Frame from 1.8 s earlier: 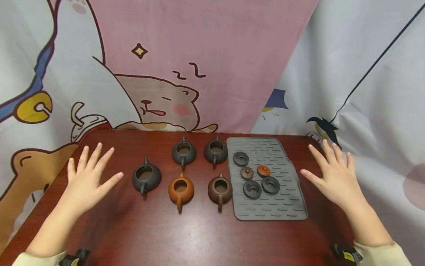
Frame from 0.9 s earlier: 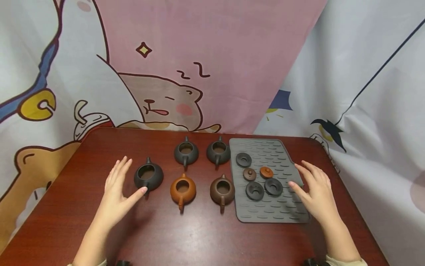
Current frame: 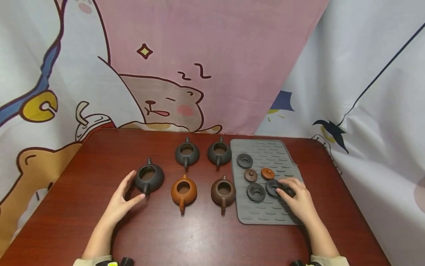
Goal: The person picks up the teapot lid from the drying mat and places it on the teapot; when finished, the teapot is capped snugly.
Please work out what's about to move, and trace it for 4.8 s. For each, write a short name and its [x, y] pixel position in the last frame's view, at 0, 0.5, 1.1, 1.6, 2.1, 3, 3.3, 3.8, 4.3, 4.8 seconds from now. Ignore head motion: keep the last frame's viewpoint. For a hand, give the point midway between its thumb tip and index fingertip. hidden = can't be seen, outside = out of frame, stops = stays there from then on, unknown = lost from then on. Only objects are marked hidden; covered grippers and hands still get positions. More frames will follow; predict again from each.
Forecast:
dark gray teapot lid: [274, 188] [274, 188] [273, 189] [271, 188] [263, 186] [220, 179] [202, 180] [177, 180] [158, 174] [150, 173]
right hand: [283, 186] [282, 188] [280, 189] [279, 189] [271, 186] [226, 180] [208, 180] [181, 179] [163, 173] [154, 170]

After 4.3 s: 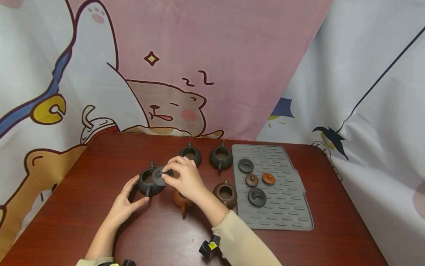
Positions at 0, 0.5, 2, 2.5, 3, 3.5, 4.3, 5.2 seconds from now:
dark gray teapot lid: [161, 176] [154, 175] stops
left hand: [148, 188] [148, 188] [148, 188] [148, 188] [148, 188] [148, 188] [148, 188] [157, 178]
right hand: [166, 175] [157, 172] [152, 174] [159, 171] [171, 169] [198, 176] [250, 185] [264, 195]

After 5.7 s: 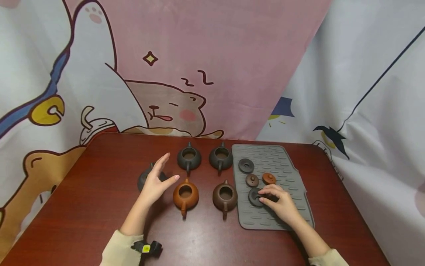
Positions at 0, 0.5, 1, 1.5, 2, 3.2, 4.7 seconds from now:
dark gray teapot lid: [257, 197] [257, 197] [259, 194] [251, 183] [233, 166] [195, 150] [188, 154]
left hand: [178, 165] [187, 159] stops
right hand: [264, 197] [263, 197] [265, 195] [257, 183] [239, 166] [200, 148] [192, 151]

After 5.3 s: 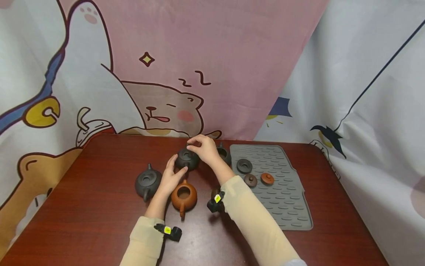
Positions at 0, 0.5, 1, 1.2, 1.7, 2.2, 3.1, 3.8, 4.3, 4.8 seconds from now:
dark gray teapot lid: [244, 166] [244, 166] [244, 166] [244, 166] [244, 166] [244, 166] [244, 166] [244, 165] [241, 157] [231, 151]
left hand: [186, 160] [186, 160] [185, 156] [186, 153] [201, 153] [219, 155] [220, 160] stops
right hand: [192, 145] [202, 142] [216, 145] [222, 149] [242, 156] [251, 162] [251, 166] [250, 165] [247, 157] [236, 151]

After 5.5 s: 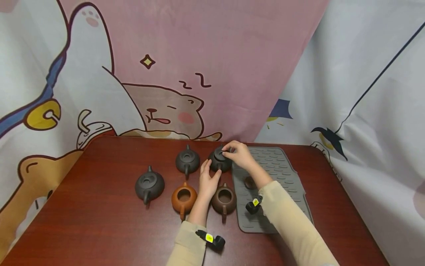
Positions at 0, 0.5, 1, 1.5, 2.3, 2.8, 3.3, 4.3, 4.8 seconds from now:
left hand: [220, 164] [220, 164] [220, 165] [216, 164] [202, 175] [192, 188] [187, 195] [187, 195] unknown
right hand: [227, 152] [225, 154] [227, 153] [237, 158] [268, 171] [273, 176] stops

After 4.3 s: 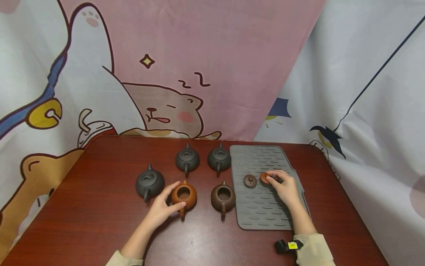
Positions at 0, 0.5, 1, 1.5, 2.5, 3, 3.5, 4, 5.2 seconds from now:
orange teapot lid: [266, 177] [265, 175] [254, 175] [234, 177] [196, 186] [187, 191] stops
right hand: [272, 175] [270, 173] [259, 173] [238, 175] [199, 184] [189, 189] [186, 191] [184, 192] [226, 180]

